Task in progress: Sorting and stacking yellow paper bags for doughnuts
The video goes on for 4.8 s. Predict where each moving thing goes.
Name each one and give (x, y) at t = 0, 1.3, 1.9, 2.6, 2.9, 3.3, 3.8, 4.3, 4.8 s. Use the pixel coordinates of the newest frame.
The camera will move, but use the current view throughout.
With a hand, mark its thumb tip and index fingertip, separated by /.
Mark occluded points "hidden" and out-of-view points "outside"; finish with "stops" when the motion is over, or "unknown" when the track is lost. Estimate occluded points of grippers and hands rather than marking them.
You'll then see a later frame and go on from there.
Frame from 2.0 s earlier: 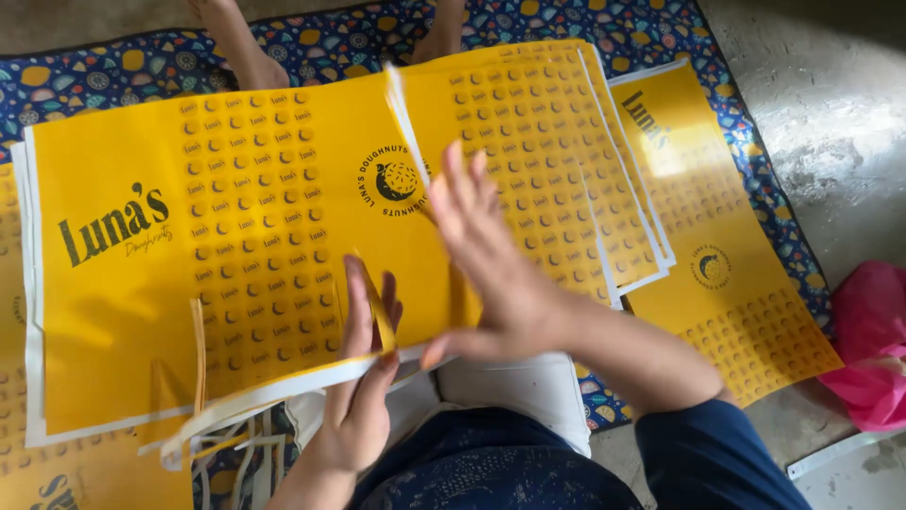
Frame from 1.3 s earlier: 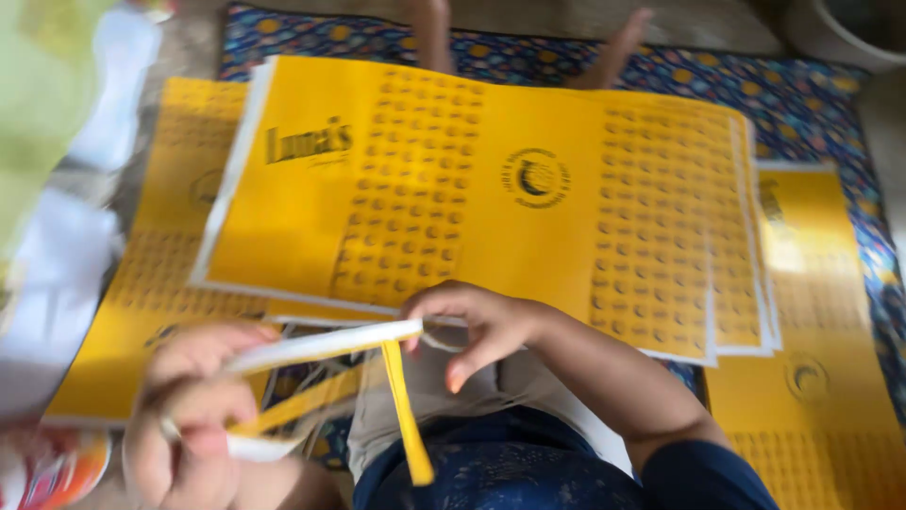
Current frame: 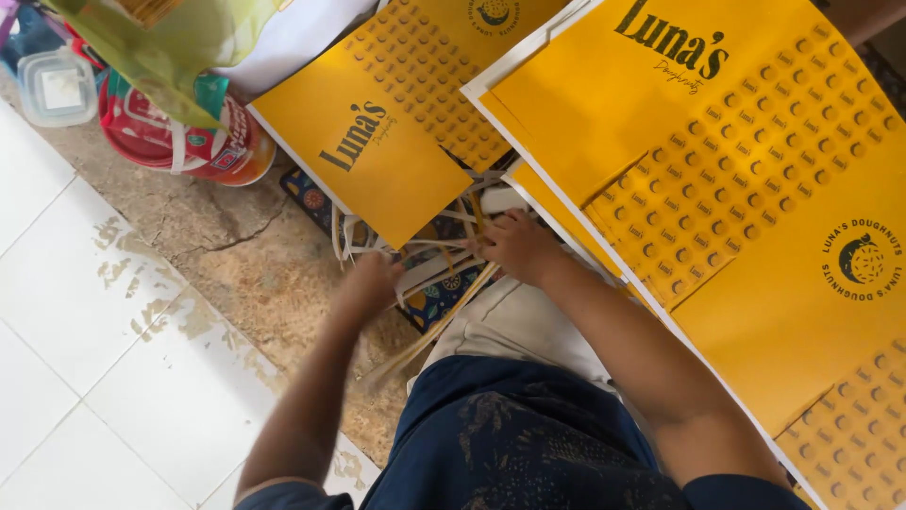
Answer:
white and yellow paper trim strip: (432, 266) (481, 271) stops
yellow Luna's paper bag sheet: (757, 198) (770, 226) (805, 259) (812, 245) (812, 243) (811, 245) (829, 244) (761, 238) (751, 226)
left hand: (406, 275)/(385, 280) (608, 68)/(590, 41) (596, 77)/(598, 39) (562, 81)/(559, 46) (564, 79)/(570, 32) (567, 78)/(570, 40) (577, 78)/(602, 40) (575, 84)/(589, 46) (551, 76)/(557, 42)
right hand: (477, 265)/(471, 246) (830, 341)/outside (861, 401)/outside outside outside outside outside (862, 366)/outside outside

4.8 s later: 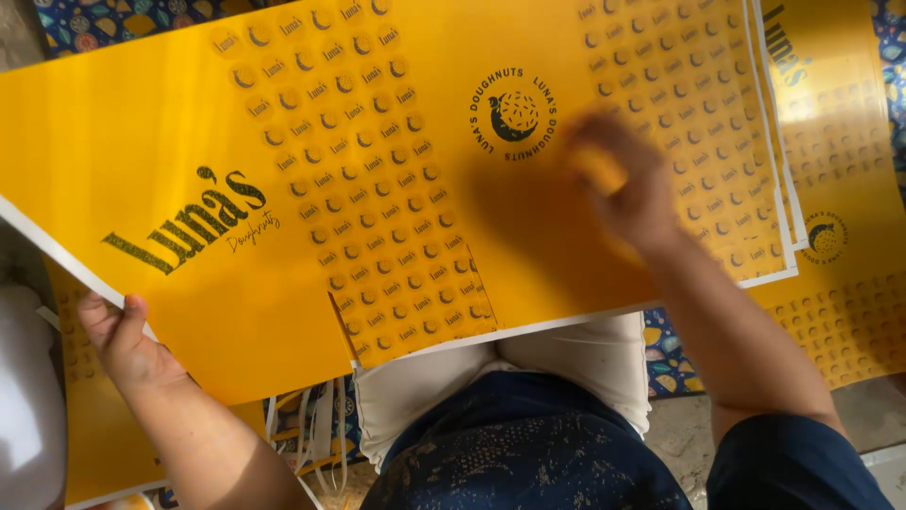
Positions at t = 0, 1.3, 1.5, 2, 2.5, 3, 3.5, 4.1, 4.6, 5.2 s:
yellow Luna's paper bag sheet: (418, 177) (415, 211) (413, 213) (398, 214) (391, 214) (393, 215) (418, 191) (375, 214) (356, 230) (352, 246)
left hand: (141, 297)/(107, 283) (157, 302)/(130, 291) (173, 283)/(136, 265) (98, 195)/(1, 184) (50, 208)/outside (47, 211)/outside (128, 227)/(120, 213) (124, 314)/(133, 267) (154, 290)/(152, 238) (85, 337)/(110, 271)
right hand: (568, 179)/(561, 175) (414, 64)/(422, 26) (420, 77)/(426, 46) (432, 78)/(442, 49) (435, 73)/(443, 43) (434, 71)/(441, 42) (436, 68)/(436, 29) (183, 292)/(190, 198) (131, 351)/(144, 241) (228, 267)/(173, 182)

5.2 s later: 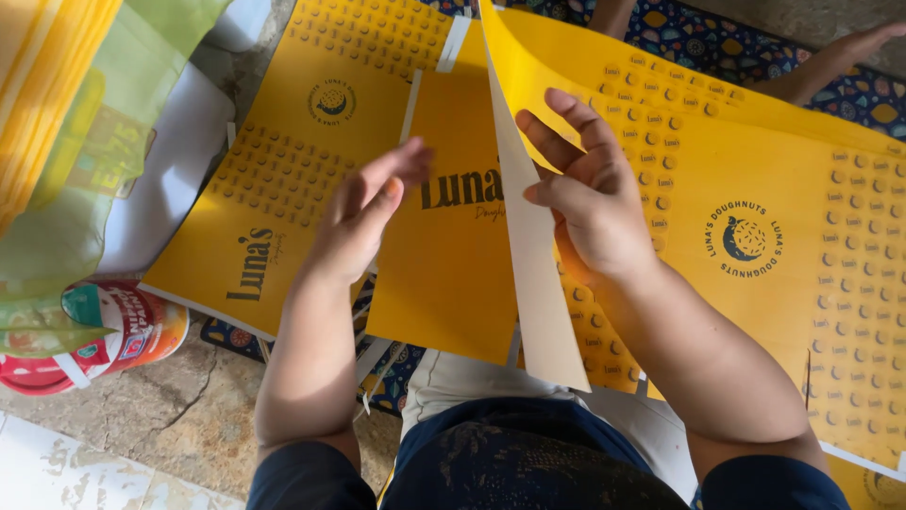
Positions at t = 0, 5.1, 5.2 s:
yellow Luna's paper bag sheet: (672, 241) (635, 240) (628, 238)
left hand: (397, 181)/(412, 137) (318, 153)/(335, 99) (330, 158)/(341, 114)
right hand: (532, 194)/(548, 104) outside outside

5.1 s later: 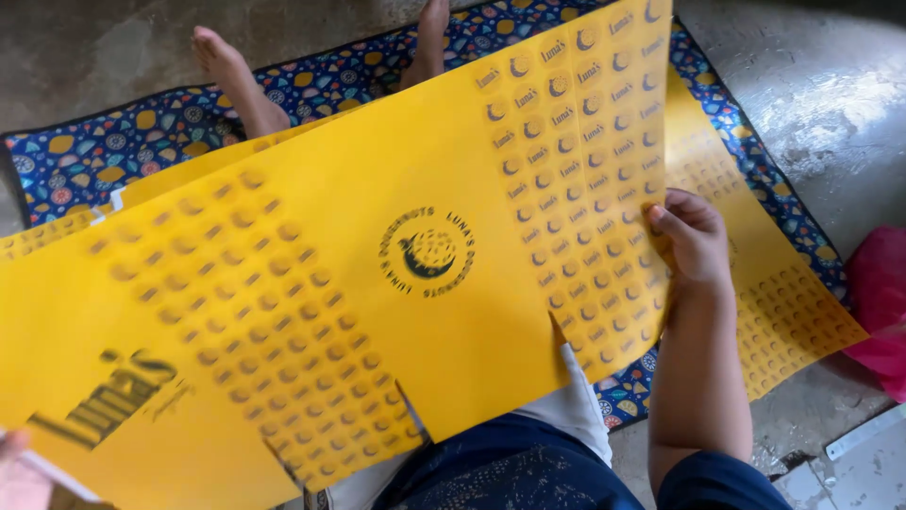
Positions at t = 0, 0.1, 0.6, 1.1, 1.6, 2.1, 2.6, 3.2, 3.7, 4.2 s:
yellow Luna's paper bag sheet: (361, 283) (359, 283) (401, 295) (106, 396) (12, 466) (27, 437) (45, 432) (68, 410) stops
left hand: (47, 431)/(32, 373) (66, 424)/(51, 377) (142, 427)/(108, 393) outside outside outside outside outside (204, 311)/(168, 293) (184, 321)/(142, 324)
right hand: (652, 211)/(653, 206) (639, 210)/(638, 208) (669, 212)/(649, 187) unknown

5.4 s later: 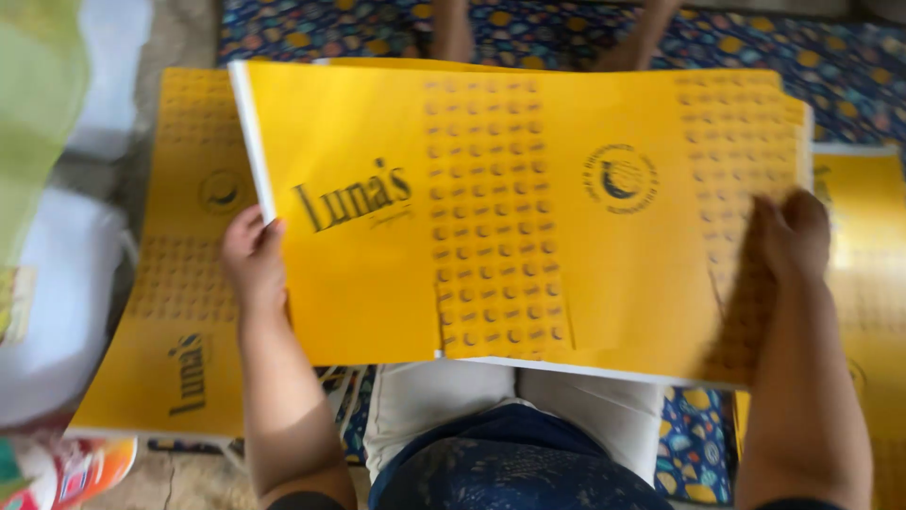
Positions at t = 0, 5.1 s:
yellow Luna's paper bag sheet: (538, 220) (568, 133)
right hand: (759, 196)/(777, 203) outside

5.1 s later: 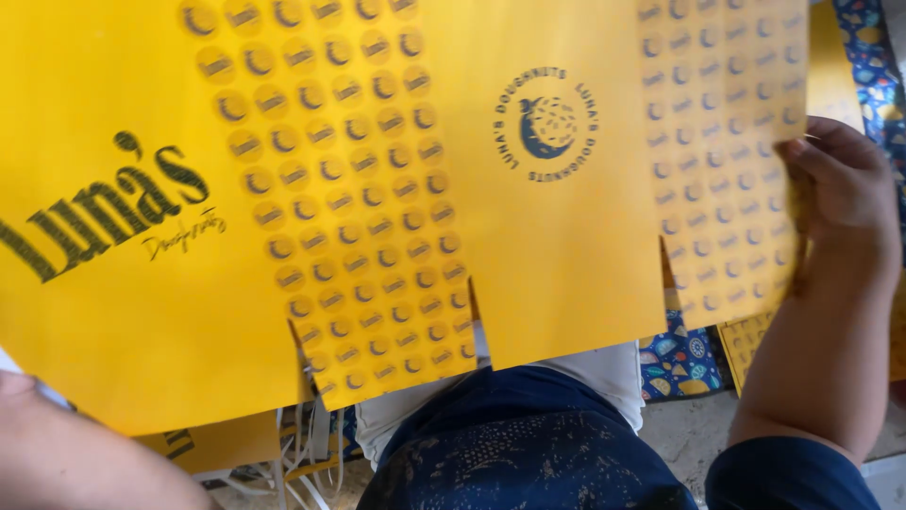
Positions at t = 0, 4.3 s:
yellow Luna's paper bag sheet: (439, 184) (379, 297)
right hand: (783, 145)/(795, 127) (667, 264)/(672, 248)

